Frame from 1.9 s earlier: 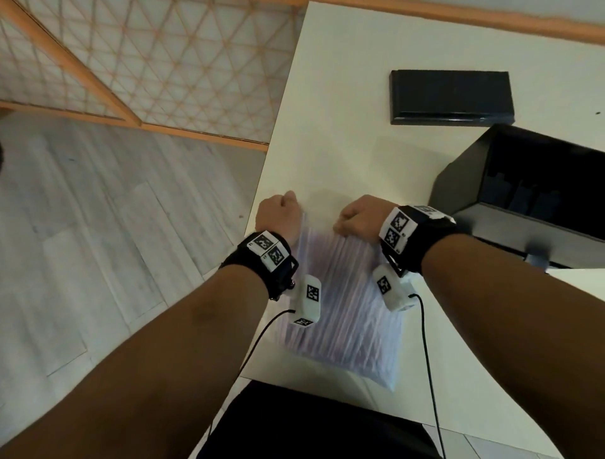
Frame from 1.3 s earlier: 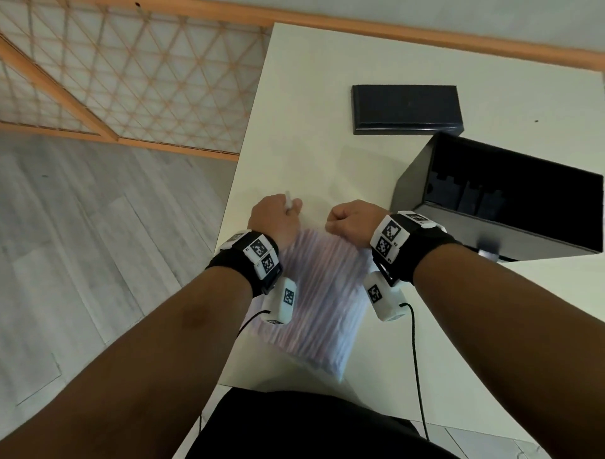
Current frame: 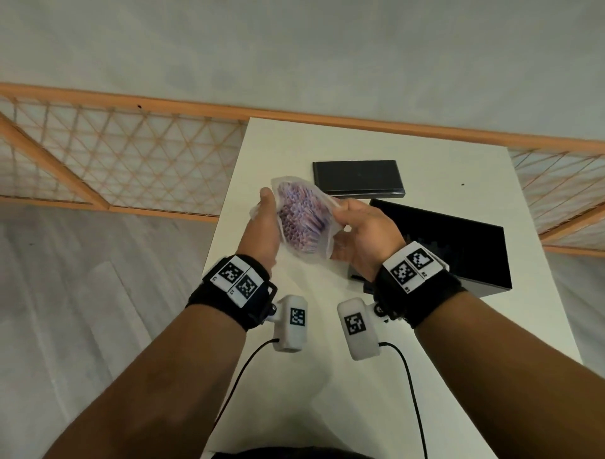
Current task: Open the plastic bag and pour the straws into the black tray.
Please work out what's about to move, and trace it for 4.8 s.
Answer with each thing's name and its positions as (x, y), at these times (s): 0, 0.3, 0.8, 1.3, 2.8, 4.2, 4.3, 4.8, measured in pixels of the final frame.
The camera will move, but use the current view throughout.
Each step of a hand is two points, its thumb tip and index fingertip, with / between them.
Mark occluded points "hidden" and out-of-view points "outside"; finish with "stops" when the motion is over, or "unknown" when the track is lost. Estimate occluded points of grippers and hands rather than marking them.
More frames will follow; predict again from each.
clear plastic bag: (304, 218) (315, 187) (398, 150) (437, 178) (477, 215) (395, 191) (383, 199) (392, 179)
bundle of pink and blue striped straws: (302, 218) (315, 188) (415, 150) (450, 184) (495, 247) (416, 225) (405, 229) (423, 232)
left hand: (265, 187)/(280, 205) (248, 165)/(300, 169) (423, 184)/(379, 168) (433, 243)/(412, 192) (422, 216)/(419, 199) (426, 226)/(410, 210) (415, 233)/(398, 207) (404, 224)/(409, 207)
right hand: (329, 212)/(332, 223) (357, 191)/(358, 201) (426, 165)/(451, 152) (426, 225)/(450, 177) (496, 209)/(508, 177) (394, 260)/(415, 211) (381, 264)/(394, 217) (377, 255)/(419, 205)

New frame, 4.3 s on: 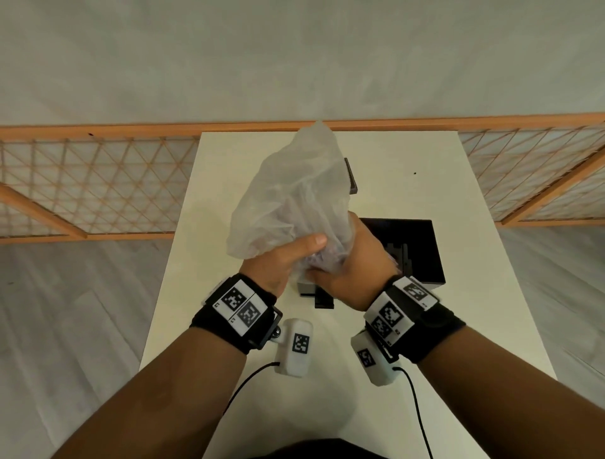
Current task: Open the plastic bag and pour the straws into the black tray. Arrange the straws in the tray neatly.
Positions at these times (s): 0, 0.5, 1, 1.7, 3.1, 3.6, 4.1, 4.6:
clear plastic bag: (297, 203) (296, 184) (296, 175) (299, 132) (347, 118) (328, 156) (231, 155) (223, 206)
bundle of pink and blue striped straws: (310, 232) (319, 234) (323, 223) (333, 253) stops
left hand: (324, 234)/(320, 209) (312, 226)/(322, 208) (302, 196)/(300, 180) (281, 196)/(278, 175) (344, 170)/(309, 104) (331, 162)/(325, 145) (247, 148)/(232, 143) (238, 249)/(237, 254)
right hand: (303, 267)/(312, 219) (293, 259)/(322, 206) (309, 244)/(341, 178) (370, 125)/(374, 149) (343, 162)/(351, 146) (328, 173)/(356, 90) (358, 142)/(348, 137) (393, 245)/(407, 239)

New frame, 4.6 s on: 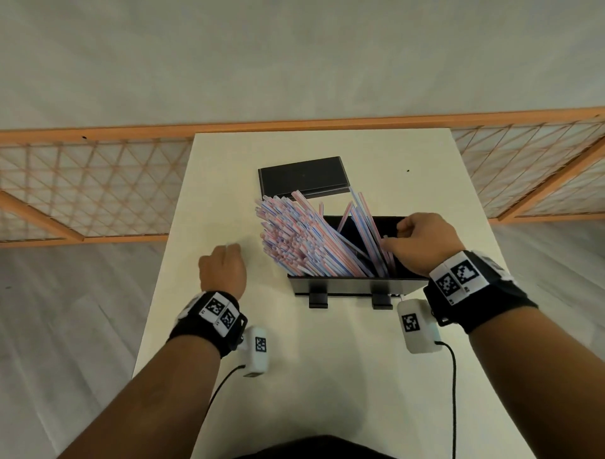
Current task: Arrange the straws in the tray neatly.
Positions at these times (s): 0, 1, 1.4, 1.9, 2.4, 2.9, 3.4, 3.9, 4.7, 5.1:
clear plastic bag: (207, 210) (203, 263) stops
bundle of pink and blue striped straws: (312, 240) (304, 234) (302, 232) (301, 235) (301, 233) (302, 235) (297, 235) stops
left hand: (230, 249)/(230, 254) (265, 244)/(251, 219) (303, 283)/(282, 256) (310, 277)/(293, 256) stops
right hand: (384, 242)/(398, 236) (376, 215)/(369, 216) (361, 254)/(364, 243) (352, 245)/(352, 245) (344, 236)/(336, 223) (371, 267)/(374, 241) (358, 259)/(360, 257) (353, 258)/(357, 260) (353, 247)/(356, 223) (372, 252)/(392, 263)

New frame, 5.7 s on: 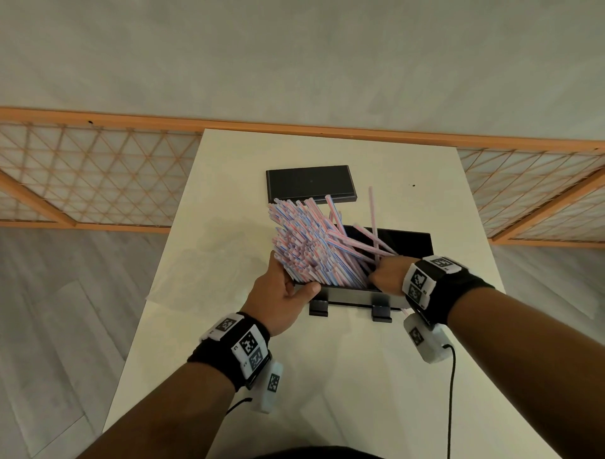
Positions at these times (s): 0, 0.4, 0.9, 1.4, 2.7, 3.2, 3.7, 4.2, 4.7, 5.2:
bundle of pink and blue striped straws: (314, 246) (312, 246) (313, 245) (314, 246) (314, 245) (315, 245) (314, 245) (310, 243) (300, 263) (309, 254)
deep black tray: (362, 268) (362, 268) (362, 268) (362, 268) (362, 268) (362, 268) (362, 268) (364, 267) (358, 282) (365, 283)
left hand: (312, 284)/(297, 261) (313, 283)/(297, 260) (312, 283)/(296, 264) (312, 282)/(296, 264) (312, 283)/(298, 261) (312, 283)/(298, 265) (328, 287)/(297, 261) (329, 282)/(300, 254) (304, 302)/(301, 289) (345, 279)/(318, 307)
right hand: (377, 282)/(376, 285) (365, 260)/(373, 276) (373, 267)/(374, 278) (407, 214)/(395, 213) (370, 232)/(343, 195) (393, 270)/(390, 254) (357, 254)/(346, 246) (355, 283)/(386, 285) (354, 321)/(359, 320) (336, 319)/(344, 300)

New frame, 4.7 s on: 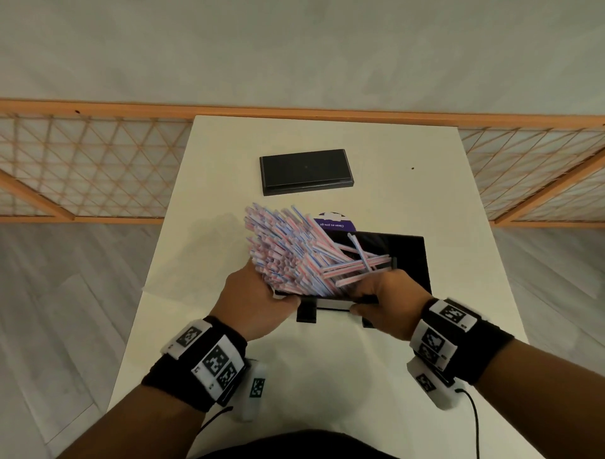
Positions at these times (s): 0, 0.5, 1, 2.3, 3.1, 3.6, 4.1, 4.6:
bundle of pink and blue striped straws: (293, 252) (302, 242) (305, 245) (299, 243) (303, 244) (324, 256) (335, 253) (337, 257)
left hand: (297, 291)/(295, 278) (338, 267)/(311, 296) (309, 250)/(307, 284) (332, 270)/(314, 280) (310, 260)/(267, 232) (314, 234)/(314, 233) (335, 246)/(329, 243) (308, 255)/(327, 254)
right hand: (349, 309)/(355, 308) (331, 307)/(340, 288) (328, 292)/(349, 309) (332, 309)/(339, 297) (354, 278)/(356, 289) (357, 263)/(345, 269) (359, 264)/(346, 274) (356, 256)/(357, 242)

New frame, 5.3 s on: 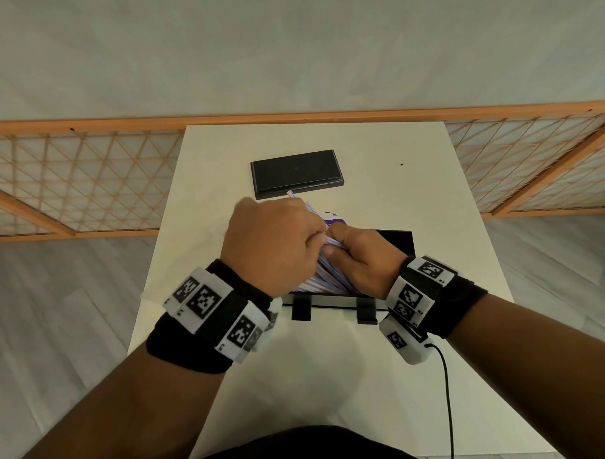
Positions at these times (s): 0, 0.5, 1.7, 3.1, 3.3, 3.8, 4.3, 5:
bundle of pink and blue striped straws: (323, 257) (304, 250) (300, 238) (291, 245) (293, 244) (305, 239) (302, 244) (296, 230)
left hand: (323, 230)/(322, 238) (283, 214)/(276, 196) (302, 253)/(301, 267) (287, 249)/(270, 261) (286, 248)/(270, 262) (303, 249)/(291, 253) (283, 243)/(247, 245) (295, 231)/(299, 241)
right hand: (323, 245)/(324, 253) (332, 248)/(341, 243) (324, 281)/(339, 296) (355, 283)/(352, 277) (340, 297)/(352, 294) (322, 296)/(334, 295) (334, 301)/(360, 291) (314, 278)/(333, 249)

